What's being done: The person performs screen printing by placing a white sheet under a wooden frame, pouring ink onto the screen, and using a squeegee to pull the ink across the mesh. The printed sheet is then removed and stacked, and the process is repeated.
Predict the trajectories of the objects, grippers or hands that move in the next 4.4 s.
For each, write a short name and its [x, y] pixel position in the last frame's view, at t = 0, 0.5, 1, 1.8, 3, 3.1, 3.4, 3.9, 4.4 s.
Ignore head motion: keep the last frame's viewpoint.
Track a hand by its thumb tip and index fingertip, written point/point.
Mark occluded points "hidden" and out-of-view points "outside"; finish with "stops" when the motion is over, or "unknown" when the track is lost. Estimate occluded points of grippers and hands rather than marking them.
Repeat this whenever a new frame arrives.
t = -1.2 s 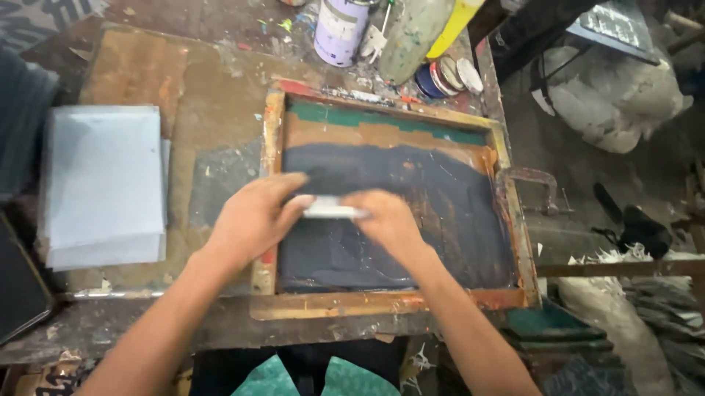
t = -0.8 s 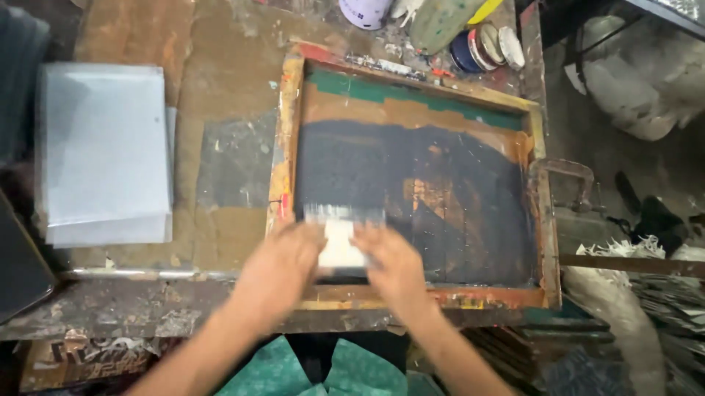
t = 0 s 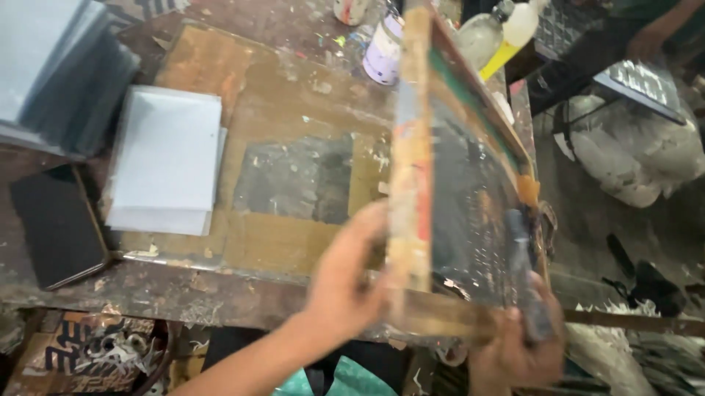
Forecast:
wooden screen printing frame: [468, 187] [528, 194] [564, 198] [544, 225] [421, 207] stops
small white squeegee: [525, 275] [590, 278] [638, 281] [645, 311] [368, 172] [369, 174] [357, 276] [378, 282] [367, 236]
translucent plastic sheet: hidden [327, 187] [290, 11] [290, 11] [290, 11] [290, 11] hidden hidden hidden
translucent plastic sheet: hidden hidden [201, 155] [375, 200] hidden hidden hidden hidden hidden
left hand: [394, 263]/[394, 211] [274, 201]/[266, 201] [222, 210]/[207, 177] [408, 288]/[393, 234] [357, 181]/[354, 160] [354, 188]/[354, 168] [329, 301]/[336, 276] [312, 254]/[290, 224] [327, 211]/[318, 186]

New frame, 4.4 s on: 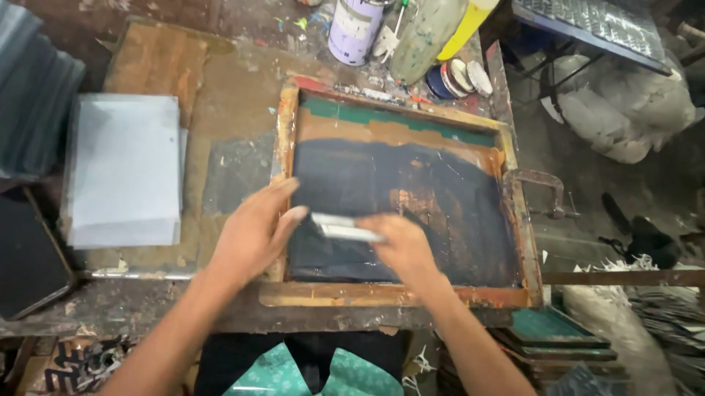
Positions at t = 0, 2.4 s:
wooden screen printing frame: [399, 196] [546, 170]
small white squeegee: [345, 228] [629, 239]
left hand: [296, 208]/[285, 181] [176, 220]/[170, 199]
right hand: [375, 246]/[360, 224] [591, 337]/[620, 318]

